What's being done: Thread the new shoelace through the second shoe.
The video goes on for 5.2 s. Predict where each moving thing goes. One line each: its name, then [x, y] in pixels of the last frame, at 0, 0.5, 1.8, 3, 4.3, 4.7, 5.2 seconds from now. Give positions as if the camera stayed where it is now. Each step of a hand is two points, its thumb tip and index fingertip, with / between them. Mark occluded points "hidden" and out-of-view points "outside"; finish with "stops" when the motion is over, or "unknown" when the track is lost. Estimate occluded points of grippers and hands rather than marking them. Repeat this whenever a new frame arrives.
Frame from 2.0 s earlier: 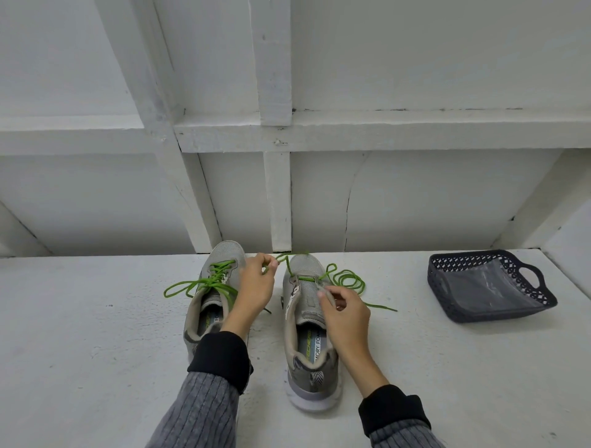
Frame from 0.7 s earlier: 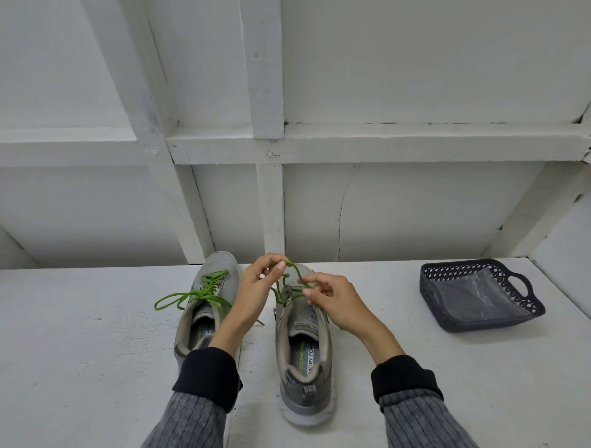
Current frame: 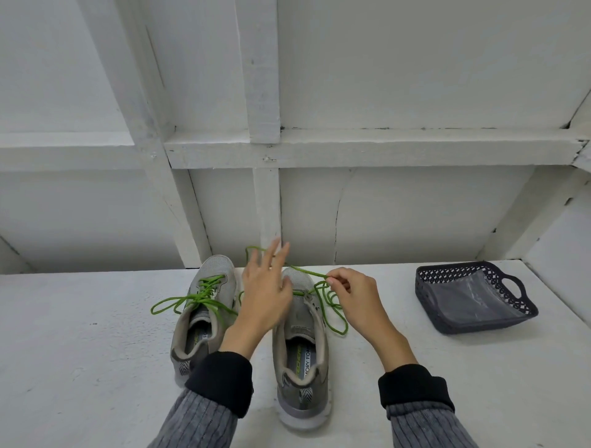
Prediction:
green shoelace: [319, 286] [316, 291] [317, 286] [311, 286] [311, 291] [317, 274] [304, 289]
left hand: [287, 273]/[288, 243] [289, 269]/[294, 281] [302, 278]/[308, 279] [301, 269]/[300, 288] [304, 260]/[305, 277] [300, 264]/[304, 279] [279, 287]/[292, 284]
right hand: [329, 277]/[323, 280] [331, 287]/[327, 292] [332, 269]/[331, 271] [324, 270]/[322, 287] [316, 264]/[312, 278] [337, 264]/[330, 262] [309, 248]/[306, 266]

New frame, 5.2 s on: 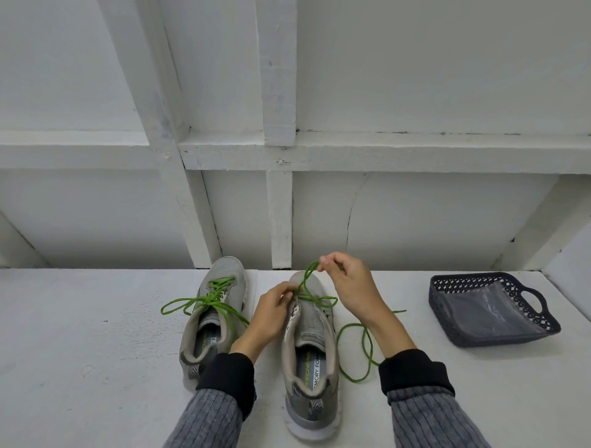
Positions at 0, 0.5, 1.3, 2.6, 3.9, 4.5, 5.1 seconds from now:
green shoelace: [316, 296] [316, 281] [315, 266] [325, 301] [332, 303] [330, 300] [328, 307]
left hand: [289, 292]/[302, 289] [294, 294]/[301, 293] [295, 291]/[300, 293] [263, 255]/[275, 259] [314, 290]/[318, 270] [293, 282]/[298, 264] [299, 290]/[303, 293]
right hand: [322, 254]/[318, 273] [320, 243]/[315, 261] [318, 221]/[316, 236] [342, 273]/[340, 289] [336, 296]/[335, 295] [343, 293]/[339, 293] [334, 322]/[331, 321]

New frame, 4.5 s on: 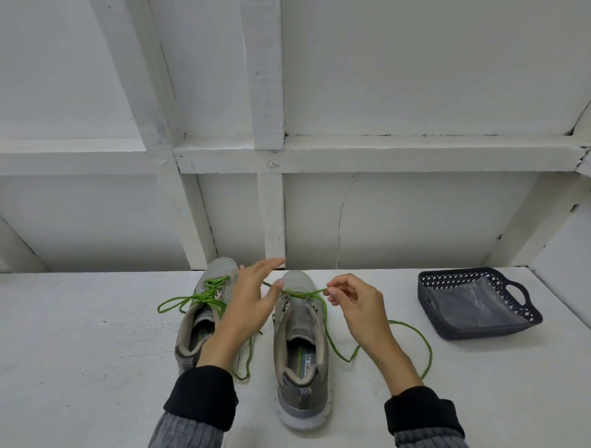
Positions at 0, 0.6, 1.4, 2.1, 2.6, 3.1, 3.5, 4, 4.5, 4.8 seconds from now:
green shoelace: [319, 294] [318, 303] [307, 295] [315, 295] [317, 292] [332, 302] [326, 286] [318, 291] stops
left hand: [283, 277]/[288, 261] [291, 287]/[294, 289] [293, 292]/[297, 291] [306, 299]/[306, 300] [308, 301]/[303, 290] [302, 292]/[306, 296] [301, 293]/[302, 298] [286, 282]/[290, 280] [271, 267]/[270, 263] [282, 272]/[278, 272]
right hand: [331, 287]/[326, 286] [324, 317]/[322, 317] [302, 311]/[309, 297] [323, 310]/[310, 299] [316, 293]/[310, 296] [351, 279]/[347, 282] [338, 271]/[335, 277] [330, 280]/[326, 288] [319, 295]/[321, 301] [324, 300]/[332, 302]

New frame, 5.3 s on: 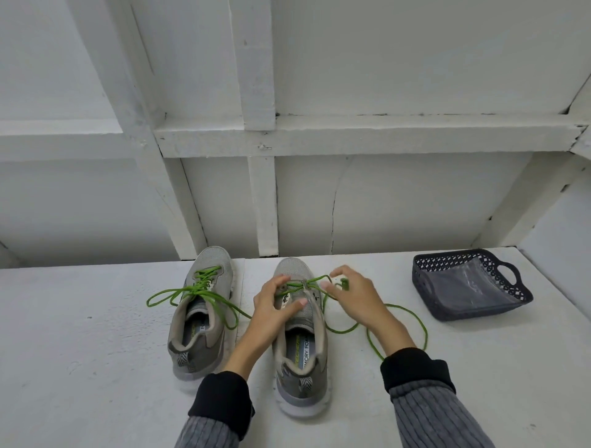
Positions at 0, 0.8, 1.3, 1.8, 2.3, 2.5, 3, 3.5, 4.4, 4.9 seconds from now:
green shoelace: [316, 283] [328, 296] [358, 333] [353, 329] [325, 317] [362, 312] [358, 310] [300, 285] [309, 281] [312, 281]
left hand: [308, 301]/[293, 280] [286, 311]/[285, 287] [289, 304]/[291, 287] [288, 305]/[291, 287] [283, 286]/[286, 288] [270, 300]/[285, 295] [274, 295]/[284, 289] [262, 274]/[265, 276] [264, 273]/[261, 275] [247, 258]/[250, 266]
right hand: [321, 280]/[328, 281] [336, 291]/[336, 307] [381, 302]/[371, 309] [371, 286]/[375, 292] [303, 276]/[301, 277] [293, 288]/[290, 288] [286, 287]/[283, 292] [294, 290]/[302, 280] [318, 298]/[316, 302] [319, 296]/[318, 302]

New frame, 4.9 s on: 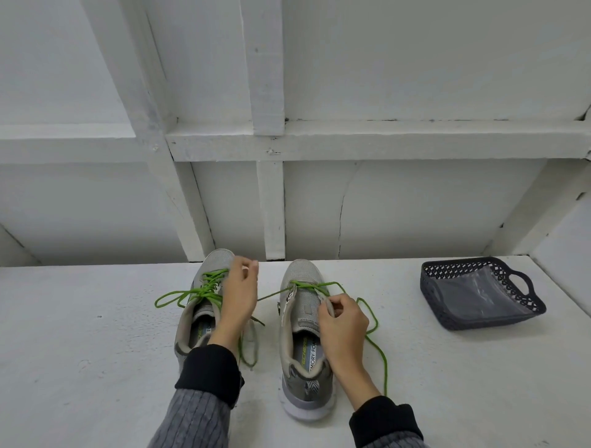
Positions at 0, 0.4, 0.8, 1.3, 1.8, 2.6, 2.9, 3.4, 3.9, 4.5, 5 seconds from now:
green shoelace: [319, 286] [318, 287] [305, 287] [307, 289] [307, 287] [305, 284] [308, 284] [307, 284] [311, 283] [319, 280] [328, 281]
gray sneaker: [306, 338] [306, 338] [305, 339] [305, 338] [305, 339] [328, 331] stops
left hand: [253, 261]/[256, 269] [280, 278]/[281, 285] [280, 279]/[282, 282] [280, 287]/[285, 291] [275, 289]/[276, 282] [296, 324]/[290, 323] [283, 301]/[287, 306] [305, 255]/[307, 259] [307, 270]/[312, 267] [283, 253]/[286, 255] [330, 280]/[335, 272]
right hand: [325, 302]/[324, 308] [324, 303]/[323, 307] [316, 294]/[319, 302] [322, 295]/[319, 298] [313, 291]/[321, 290] [342, 298]/[339, 293] [341, 298]/[338, 294] [320, 274]/[330, 246] [332, 279]/[329, 270] [348, 270]/[338, 276] [337, 277]/[333, 277]

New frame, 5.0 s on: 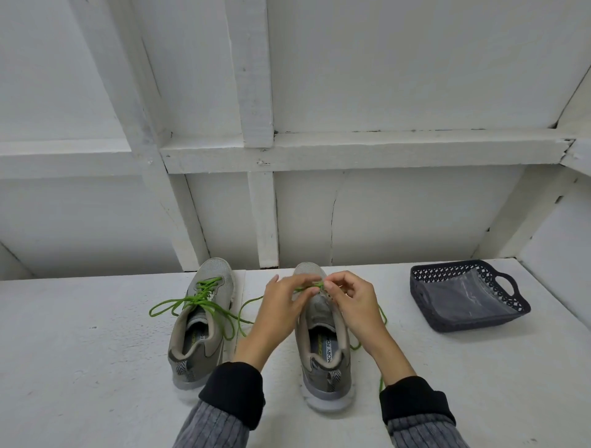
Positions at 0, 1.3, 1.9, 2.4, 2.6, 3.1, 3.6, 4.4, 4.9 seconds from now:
green shoelace: [318, 285] [318, 288] [319, 287] [322, 287] [324, 291] [322, 290] [336, 307] [328, 292] [334, 298]
gray sneaker: [321, 334] [323, 335] [324, 334] [322, 334] [322, 334] [321, 334] [308, 329] stops
left hand: [319, 285]/[325, 277] [317, 290]/[319, 291] [321, 292]/[323, 296] [324, 291]/[328, 292] [328, 299]/[321, 288] [299, 308]/[303, 305] [285, 308]/[287, 303] stops
right hand: [326, 281]/[322, 281] [336, 296]/[331, 291] [338, 297]/[330, 291] [334, 293]/[329, 291] [339, 288]/[335, 289] [341, 303]/[341, 310] [361, 315]/[364, 329] [334, 266]/[331, 266] [323, 297]/[322, 304]

